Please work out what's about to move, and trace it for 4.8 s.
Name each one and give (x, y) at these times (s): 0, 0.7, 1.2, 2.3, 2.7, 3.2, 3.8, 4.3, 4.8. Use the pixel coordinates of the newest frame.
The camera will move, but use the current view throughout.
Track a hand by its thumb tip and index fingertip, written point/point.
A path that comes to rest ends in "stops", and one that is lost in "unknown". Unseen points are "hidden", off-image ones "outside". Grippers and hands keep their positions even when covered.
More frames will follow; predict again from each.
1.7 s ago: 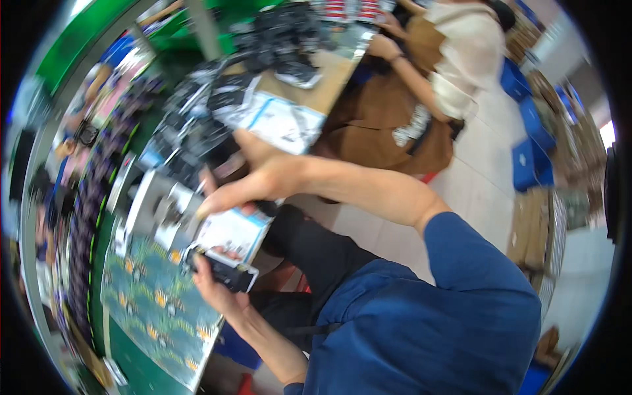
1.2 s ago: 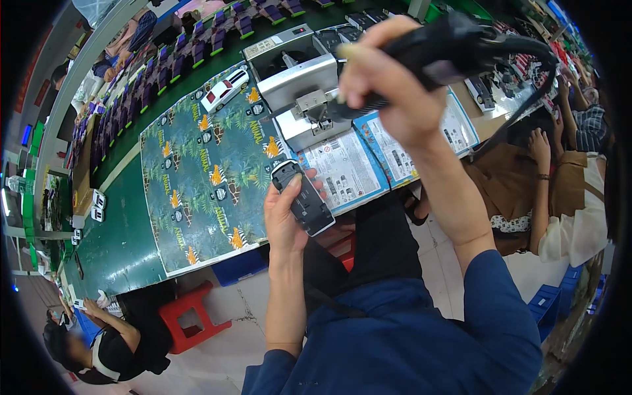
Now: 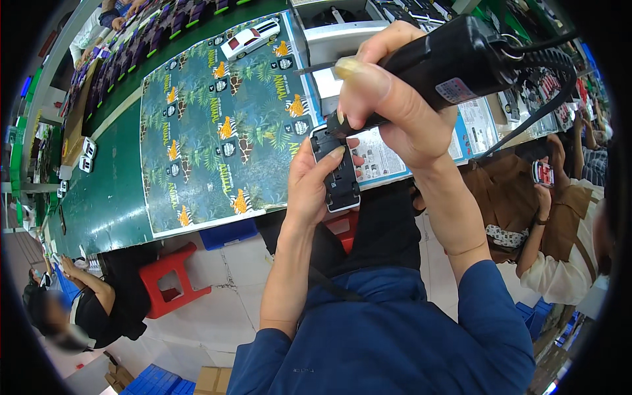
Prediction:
black electric screwdriver: (430, 71) (401, 75) (445, 29) (446, 142) (442, 139) (438, 133) (467, 150) (504, 133) (493, 198)
white toy car: (335, 168) (334, 171) (319, 164) (314, 158) (316, 158) (318, 159) (202, 152) hidden hidden
left hand: (341, 152)/(340, 133) (341, 152)/(340, 137) (327, 164)/(314, 127) (320, 155)/(310, 126) (323, 154)/(315, 122) (321, 153)/(323, 122) (227, 173)/(210, 128) (259, 182)/(249, 159) (461, 50)/(450, 33)
right hand: (353, 79)/(355, 72) (316, 122)/(335, 103) (374, 4)/(392, 19) (378, 169)/(379, 148) (359, 177)/(374, 155) (368, 195)/(372, 160) (515, 145)/(485, 124) (476, 168)/(464, 146) (490, 264)/(483, 235)

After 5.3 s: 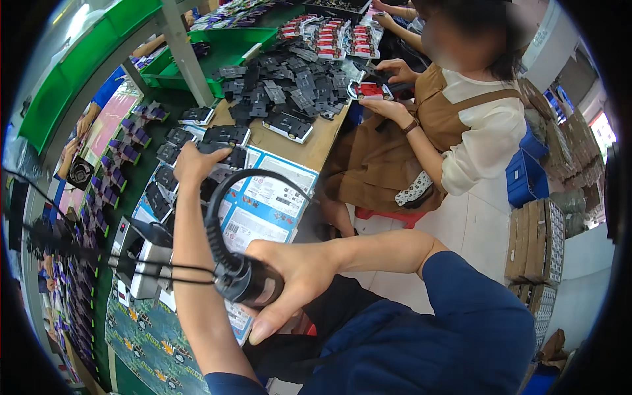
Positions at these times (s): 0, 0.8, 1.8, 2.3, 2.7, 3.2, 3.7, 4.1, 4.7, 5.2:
black electric screwdriver: (257, 283) (221, 251) (196, 278) (150, 262) (123, 303) (125, 304) (130, 299) (133, 305) (141, 305) (132, 277)
white toy car with red interior: (217, 155) (224, 333) (218, 331) (217, 333) (220, 323) (221, 323) (224, 334) (240, 334) (251, 338) (251, 338)
black toy car base plate: (217, 152) (225, 340) (218, 334) (216, 335) (220, 324) (222, 324) (223, 335) (241, 334) (251, 339) (251, 339)
left hand: (227, 153)/(195, 150) (201, 329)/(210, 316) (203, 328)/(200, 310) (204, 327)/(203, 316) (210, 316)/(208, 309) (216, 315)/(211, 306) (217, 330)/(210, 313) (238, 322)/(235, 314) (253, 325)/(242, 321) (251, 324)/(242, 319)
right hand: (262, 338)/(268, 315) (206, 300)/(219, 285) (179, 312)/(197, 303) (126, 296)/(146, 291) (129, 327)/(128, 314) (113, 319)/(119, 313) (106, 309)/(118, 302) (109, 317)/(125, 310) (116, 318)/(114, 293) (73, 239)/(89, 243)

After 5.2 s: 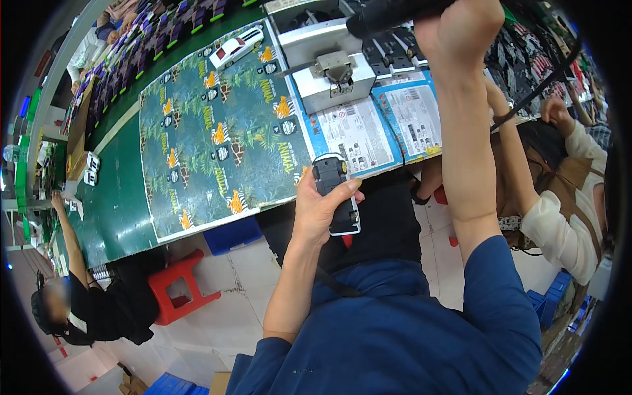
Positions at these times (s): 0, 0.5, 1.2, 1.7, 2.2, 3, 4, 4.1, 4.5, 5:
white toy car with red interior: (337, 195) (336, 198) (352, 212) (354, 213) (349, 207) (361, 214) (366, 235) (369, 237) (371, 252) (370, 253)
black toy car base plate: (336, 196) (335, 199) (352, 213) (354, 214) (350, 208) (366, 225) (381, 251) (382, 252) hidden hidden
left hand: (356, 182)/(346, 171) (355, 187)/(345, 176) (377, 208)/(358, 178) (373, 206)/(357, 178) (367, 204)/(350, 176) (380, 239)/(364, 187) (380, 244)/(370, 218) (382, 246)/(373, 221) (383, 257)/(378, 236) (380, 258)/(376, 238)
right hand: outside outside (357, 187)/(353, 178) (355, 186)/(354, 178) (366, 194)/(370, 187) (372, 210)/(375, 203) (390, 260)/(395, 252) (390, 258)/(393, 252) (390, 264)/(390, 259) (392, 271)/(393, 267)

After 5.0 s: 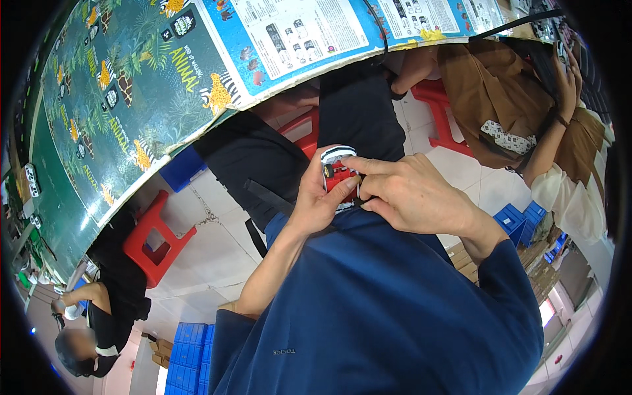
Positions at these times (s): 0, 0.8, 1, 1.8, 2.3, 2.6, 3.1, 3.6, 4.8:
white toy car with red interior: (341, 178) (339, 182) (330, 174) (332, 165) (331, 164) (316, 154) (306, 148) (305, 142) (307, 159)
black toy car base plate: hidden hidden (385, 199) (333, 169) (331, 168) (315, 157) (305, 152) (305, 146) (303, 183)
left hand: (355, 182)/(347, 154) (350, 177)/(348, 156) (338, 164)/(334, 144) (295, 144)/(334, 127) (344, 158)/(336, 128) (324, 141)/(313, 117) (305, 136)/(299, 106) (307, 129)/(293, 105) (333, 167)/(326, 129)
right hand: (374, 205)/(374, 200) (380, 194)/(379, 190) (384, 185)/(388, 177) (336, 138)/(337, 133) (334, 133)/(336, 125) (348, 147)/(352, 142) (334, 186)/(330, 169) (327, 184)/(335, 125) (330, 175)/(342, 98)

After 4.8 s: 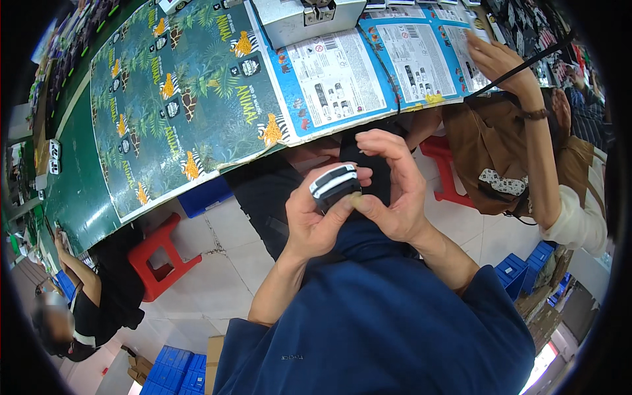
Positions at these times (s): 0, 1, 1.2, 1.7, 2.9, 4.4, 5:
white toy car with red interior: (336, 190) (339, 180) (330, 172) (321, 146) (297, 100) (302, 105) (303, 109)
black toy car base plate: (338, 200) (341, 179) (333, 171) (334, 143) (297, 96) (294, 103) (297, 106)
left hand: (355, 197)/(352, 169) (346, 171)/(354, 154) (333, 157)/(344, 141) (314, 128)/(317, 105) (290, 78)/(299, 67) (305, 82)/(313, 69) (306, 86)/(315, 72)
right hand: (353, 202)/(366, 146) (344, 180)/(338, 142) (340, 191)/(339, 143) (333, 178)/(340, 125) unknown

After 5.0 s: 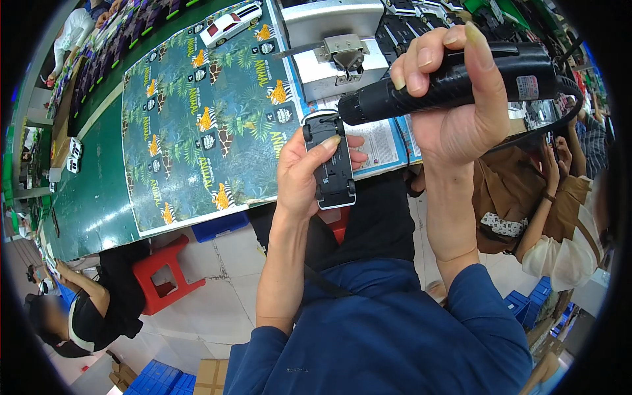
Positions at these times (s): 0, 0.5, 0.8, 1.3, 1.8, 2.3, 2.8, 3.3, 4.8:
black electric screwdriver: (454, 81) (459, 72) (452, 81) (454, 81) (499, 55) outside (457, 128) (441, 125) (480, 144)
white toy car with red interior: (329, 160) (335, 165) (335, 164) (337, 165) (322, 152) (304, 149) (301, 145) (300, 145) (131, 155)
black toy car base plate: (329, 161) (334, 166) (335, 165) (337, 166) (322, 153) (304, 149) (301, 145) (300, 145) hidden
left hand: (333, 141)/(340, 128) (343, 144)/(347, 129) (342, 145)/(349, 131) (349, 147)/(354, 137) (321, 129)/(325, 118) (315, 162)/(301, 111) (312, 149)/(292, 108) (310, 152)/(296, 112) (155, 147)/(137, 136)
right hand: (488, 57)/(456, 44) (368, 36)/(394, 35) (360, 112)/(370, 86) (413, 131)/(401, 90) (541, 61)/(494, 19) outside (424, 138)/(392, 115) (374, 154)/(369, 128) (523, 174)/(499, 133)

